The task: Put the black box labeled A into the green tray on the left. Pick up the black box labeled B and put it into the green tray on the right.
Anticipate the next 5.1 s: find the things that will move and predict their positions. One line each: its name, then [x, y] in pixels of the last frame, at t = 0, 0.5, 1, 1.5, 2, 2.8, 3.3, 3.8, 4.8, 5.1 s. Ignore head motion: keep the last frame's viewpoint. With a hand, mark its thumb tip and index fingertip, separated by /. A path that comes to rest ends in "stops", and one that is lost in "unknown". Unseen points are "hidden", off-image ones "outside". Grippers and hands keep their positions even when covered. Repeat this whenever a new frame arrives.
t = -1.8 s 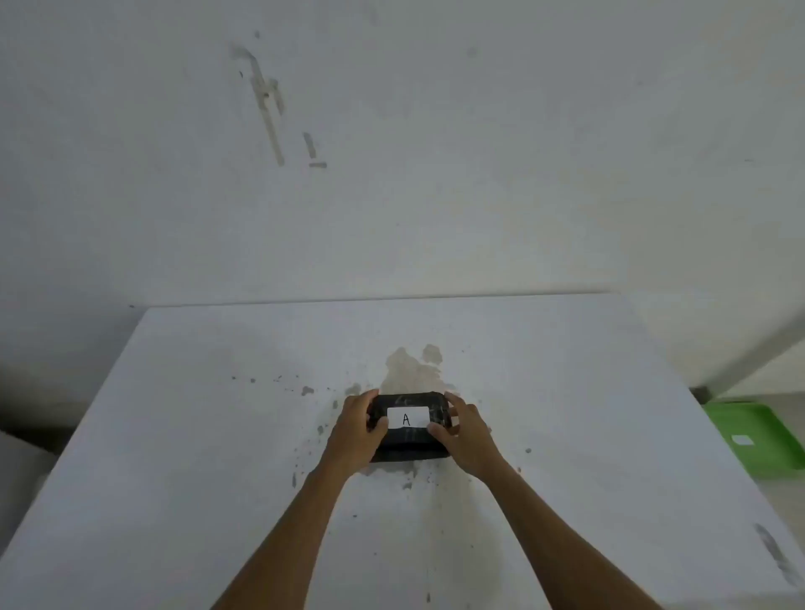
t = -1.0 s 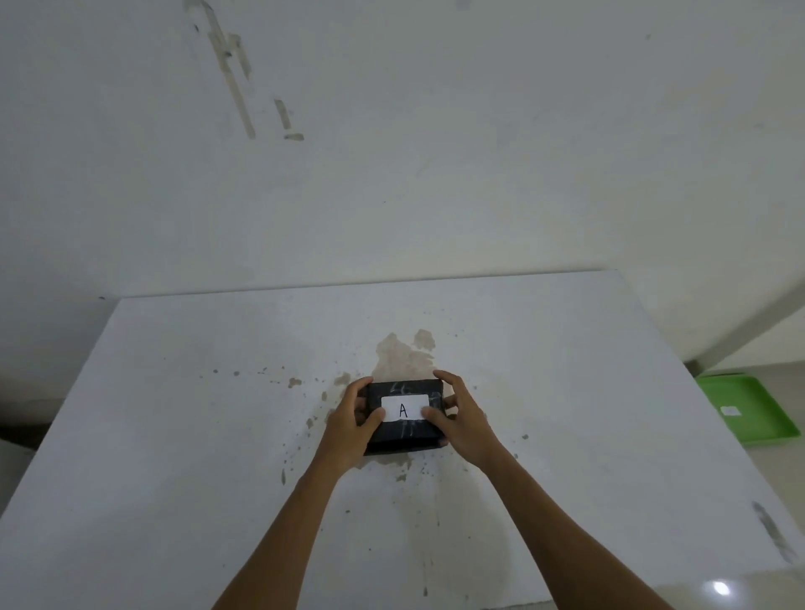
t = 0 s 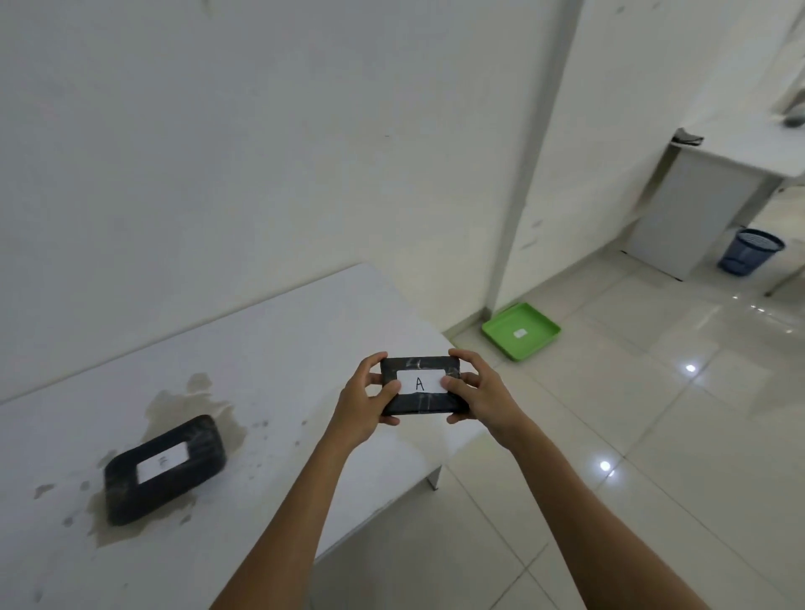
small black box labeled A: [421, 385] [503, 302] [496, 252] [481, 251] [454, 304] [439, 373] stops
left hand: [399, 382]/[389, 355] [485, 301]/[473, 283] [485, 252]/[469, 242] [473, 251]/[456, 246] [447, 309]/[433, 301] [439, 379]/[424, 376] [442, 369]/[434, 371] [433, 279]/[423, 272] [357, 382]/[329, 366] [263, 453]/[232, 435]
right hand: [442, 381]/[447, 356] [520, 300]/[519, 284] [507, 248]/[504, 239] [490, 245]/[483, 240] [463, 301]/[459, 292] [448, 373]/[444, 363] [450, 355]/[445, 351] [447, 271]/[432, 266] [396, 332]/[363, 318] [325, 378]/[293, 359]

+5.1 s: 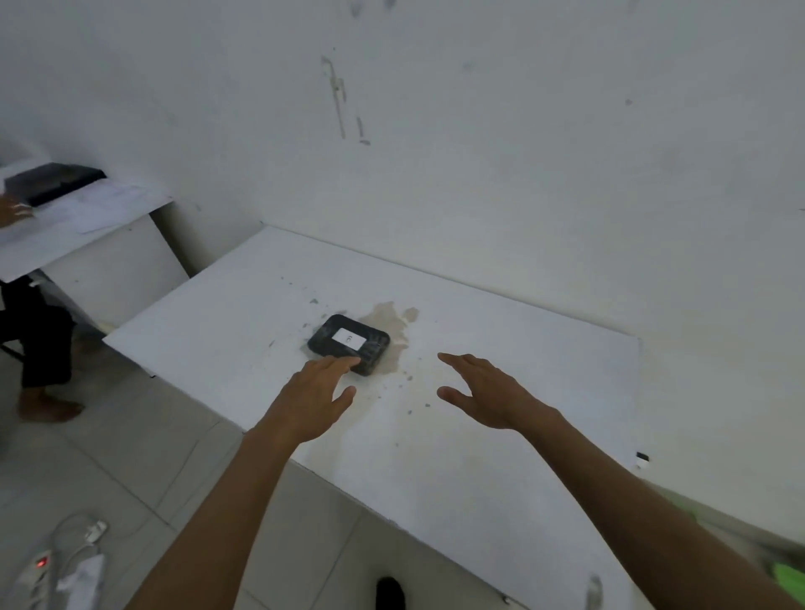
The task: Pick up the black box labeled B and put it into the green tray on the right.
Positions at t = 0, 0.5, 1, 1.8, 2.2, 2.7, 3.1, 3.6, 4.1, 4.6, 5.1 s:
larger black box labeled B: [348, 343] [348, 343] [349, 343] [369, 326] [412, 365] [592, 555] outside outside outside outside outside
left hand: [352, 385]/[354, 356] [327, 342]/[334, 326] [327, 335]/[337, 314] [353, 301]/[362, 287] [396, 333]/[411, 316] [566, 491]/[588, 464] outside outside outside outside outside
right hand: [440, 388]/[441, 352] [372, 358]/[388, 338] [360, 346]/[390, 337] [398, 323]/[409, 317] [445, 370]/[462, 363] [666, 604]/[698, 597] outside outside outside outside outside

